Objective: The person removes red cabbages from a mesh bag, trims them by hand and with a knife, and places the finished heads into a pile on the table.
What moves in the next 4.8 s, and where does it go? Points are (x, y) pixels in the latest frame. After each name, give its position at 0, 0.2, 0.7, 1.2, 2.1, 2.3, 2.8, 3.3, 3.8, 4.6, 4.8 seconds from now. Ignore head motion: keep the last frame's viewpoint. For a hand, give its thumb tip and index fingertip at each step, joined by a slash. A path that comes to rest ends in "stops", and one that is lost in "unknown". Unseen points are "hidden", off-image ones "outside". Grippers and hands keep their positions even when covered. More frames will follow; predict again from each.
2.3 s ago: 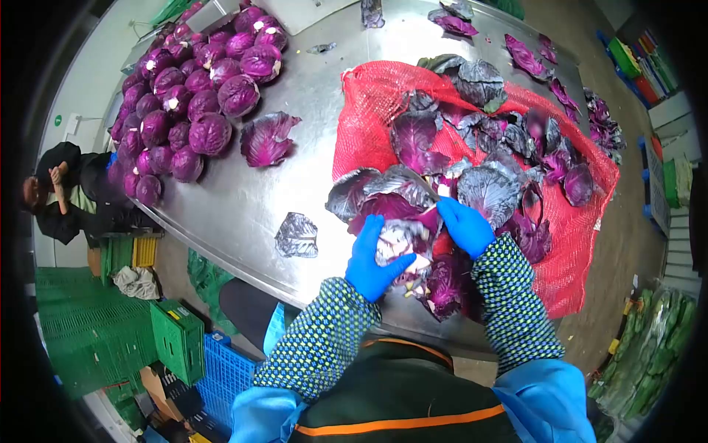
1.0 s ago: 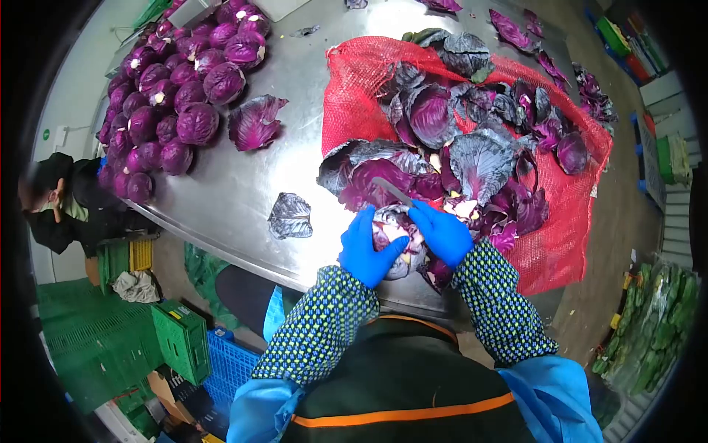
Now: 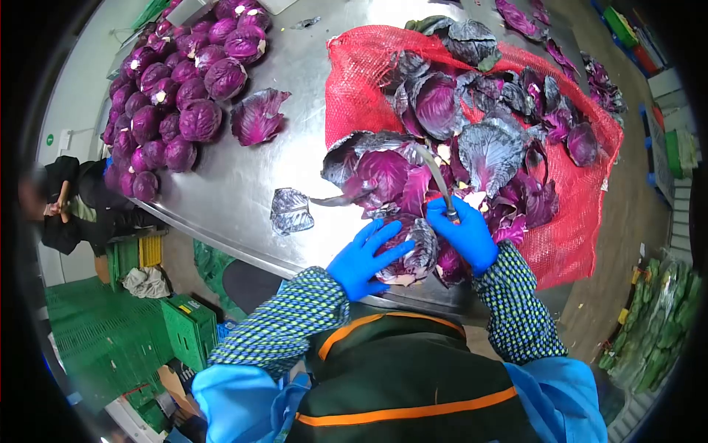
red cabbage head: (405, 249) (403, 251) (407, 252) (408, 246) (410, 254) (403, 258) (418, 252) (419, 261) (426, 236) (413, 255) (410, 244)
curved knife with red handle: (444, 193) (432, 234) (454, 197) (420, 227) (503, 185) (443, 243) (456, 231) (453, 241) (466, 211) (473, 190) (450, 244)
left hand: (384, 283)/(403, 232) (393, 283)/(396, 223) (396, 284)/(415, 232) (421, 278)/(390, 214) (403, 269)/(399, 239) (362, 225)/(363, 217) (399, 262)/(384, 230) (365, 244)/(369, 227) (435, 268)/(405, 204) (411, 285)/(389, 232) (403, 272)/(389, 228)
right hand: (427, 226)/(429, 216) (418, 239)/(423, 212) (445, 211)/(448, 190) (440, 256)/(439, 228) (477, 184)/(478, 172) (425, 262)/(436, 230) (441, 264)/(445, 228) (433, 275)/(446, 231) (464, 250)/(465, 218) (461, 194)/(458, 190) (439, 251)/(447, 221)

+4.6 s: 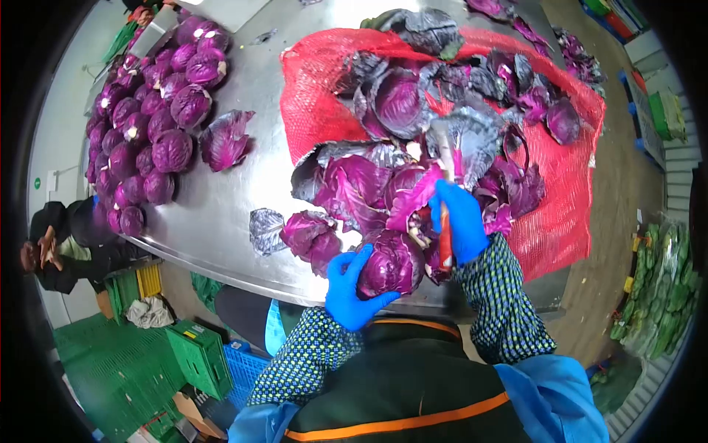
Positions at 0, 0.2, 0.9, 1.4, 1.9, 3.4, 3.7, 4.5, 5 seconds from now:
red cabbage head: (391, 264) (385, 253) (383, 289) (395, 248) (395, 255) (380, 280) (378, 287) (358, 264) (361, 257)
curved knife with red handle: (447, 188) (427, 248) (486, 168) (442, 233) (443, 211) (400, 235) (445, 228) (486, 197) (427, 198)
left hand: (393, 294)/(362, 244) (382, 282)/(361, 240) (385, 318)/(385, 269) (402, 291)/(391, 221) (409, 293)/(384, 235) (383, 289)/(351, 260) (392, 301)/(357, 255) (303, 261)/(341, 235) (372, 285)/(334, 224)
right hand: (434, 194)/(432, 189) (416, 258)/(422, 225) (462, 176)/(465, 162) (446, 271)/(448, 241) (436, 239)/(447, 209) (387, 246)/(401, 247) (416, 257)/(415, 258) (437, 233)/(427, 206) (422, 235)/(423, 216)

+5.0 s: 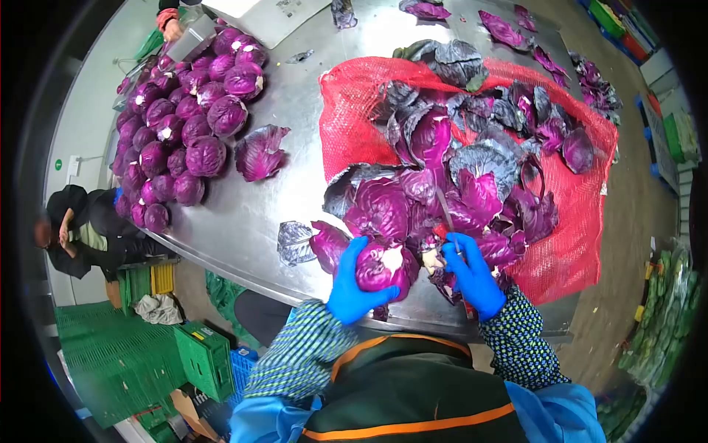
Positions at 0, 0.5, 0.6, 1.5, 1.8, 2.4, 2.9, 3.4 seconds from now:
red cabbage head: (386, 271) (391, 270) (395, 267) (403, 262) (412, 301) (410, 307) (421, 300) (431, 292)
curved knife with red handle: (449, 221) (403, 250) (417, 238) (450, 247) (455, 273) (458, 282) (463, 274) (498, 259)
left hand: (394, 298)/(363, 240) (410, 285)/(373, 240) (411, 284)/(374, 241) (408, 317)/(344, 231) (400, 301)/(404, 259) (402, 303)/(413, 256) (402, 322)/(426, 276) (362, 254)/(368, 226)
right hand: (443, 254)/(444, 238) (430, 279)/(417, 254) (434, 265)/(429, 239) (438, 279)/(427, 233) (449, 306)/(430, 264) (443, 318)/(439, 270) (438, 314)/(445, 271) (470, 310)/(459, 256)

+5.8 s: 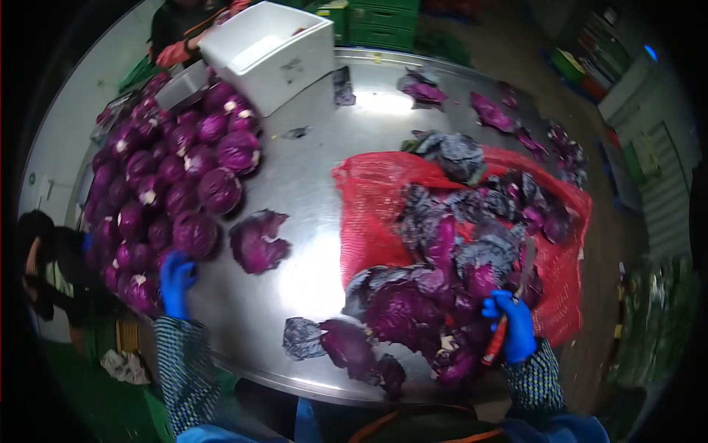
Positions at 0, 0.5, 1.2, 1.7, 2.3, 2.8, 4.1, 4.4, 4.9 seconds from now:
red cabbage head: hidden (401, 193) (401, 193) (432, 253) (418, 327) (419, 318) (454, 322) (461, 329) (457, 334)
curved knife with red handle: (515, 295) (493, 224) (497, 226) (471, 228) (490, 312) (448, 336) hidden (479, 254) (533, 272)
red mesh bag: (465, 238) (480, 238) (468, 246) (453, 252) stops
left hand: (182, 266)/(179, 253) (398, 159)/(361, 157) (388, 190)/(386, 198) (438, 260)/(427, 220) (438, 359)/(426, 310) (443, 345)/(425, 303) (467, 350)/(440, 303) (475, 357)/(460, 307) (465, 376)/(473, 345)
right hand: (503, 297)/(495, 295) (478, 233)/(467, 231) (481, 233)/(482, 218) (463, 244)/(459, 231) (480, 338)/(486, 314) (450, 342)/(459, 338) (508, 342)/(511, 317) (487, 281)/(483, 258) (521, 294)/(516, 286)

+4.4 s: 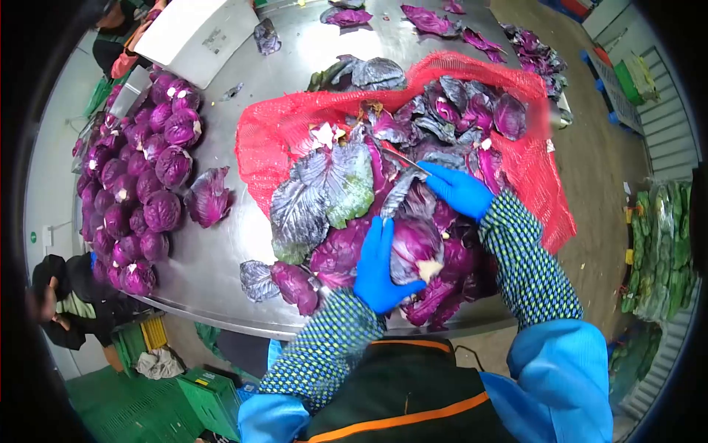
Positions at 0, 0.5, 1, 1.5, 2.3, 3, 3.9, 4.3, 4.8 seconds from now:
red cabbage head: (409, 250) (401, 255) (398, 272) (372, 285) (361, 282) (347, 260) (284, 290) (367, 276) (369, 275)
curved knife with red handle: (407, 161) (472, 172) (438, 255) (385, 256) (392, 255) (385, 217) (512, 203) (406, 237) (382, 251)
left hand: (420, 282)/(385, 221) (406, 305)/(405, 266) (399, 325)/(396, 264) (399, 310)/(351, 262) (378, 300)/(337, 260) (353, 277)/(315, 249) (276, 302)/(259, 290) (381, 311)/(361, 270) (386, 305)/(350, 250)
right hand: (421, 189)/(415, 165) (455, 200)/(454, 191) (431, 280)/(433, 253) (403, 288)/(399, 262) (383, 252)/(389, 247) (367, 226)/(370, 222) (478, 217)/(481, 202) (424, 284)/(421, 251) (409, 279)/(400, 256)

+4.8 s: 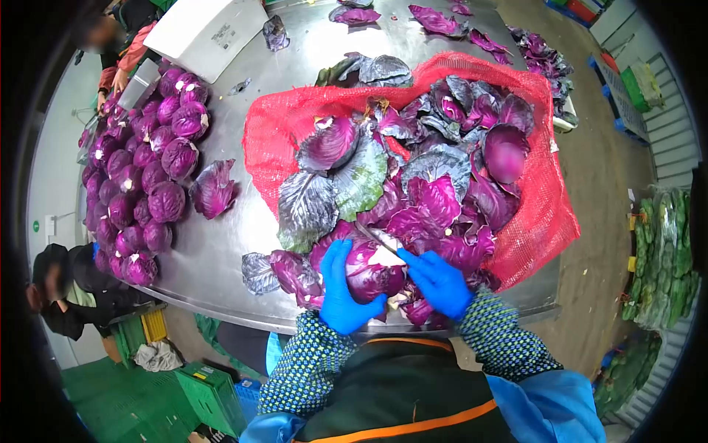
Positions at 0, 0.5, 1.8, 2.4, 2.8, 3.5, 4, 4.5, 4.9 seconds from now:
red cabbage head: (371, 269) (369, 267) (329, 288) (363, 280) (367, 282) (318, 302) (311, 301) (293, 302) (292, 288)
curved knife with red handle: (385, 245) (404, 201) (394, 247) (378, 271) (372, 246) (395, 249) (378, 256) (465, 205) (340, 306)
left hand: (387, 300)/(353, 243) (393, 294)/(345, 246) (265, 284)/(280, 236) (386, 306)/(335, 262) (388, 302)/(339, 259) (353, 334)/(296, 312) (354, 329)/(299, 317) (320, 328)/(289, 273) (249, 318)/(269, 273)
right hand: (411, 274)/(403, 250) (417, 235)/(416, 206) (372, 268)/(373, 232) (412, 297)/(397, 268) (406, 272)/(383, 252) (376, 275)/(375, 244) (362, 298)/(358, 259) (444, 242)/(437, 215) (348, 320)/(320, 286)

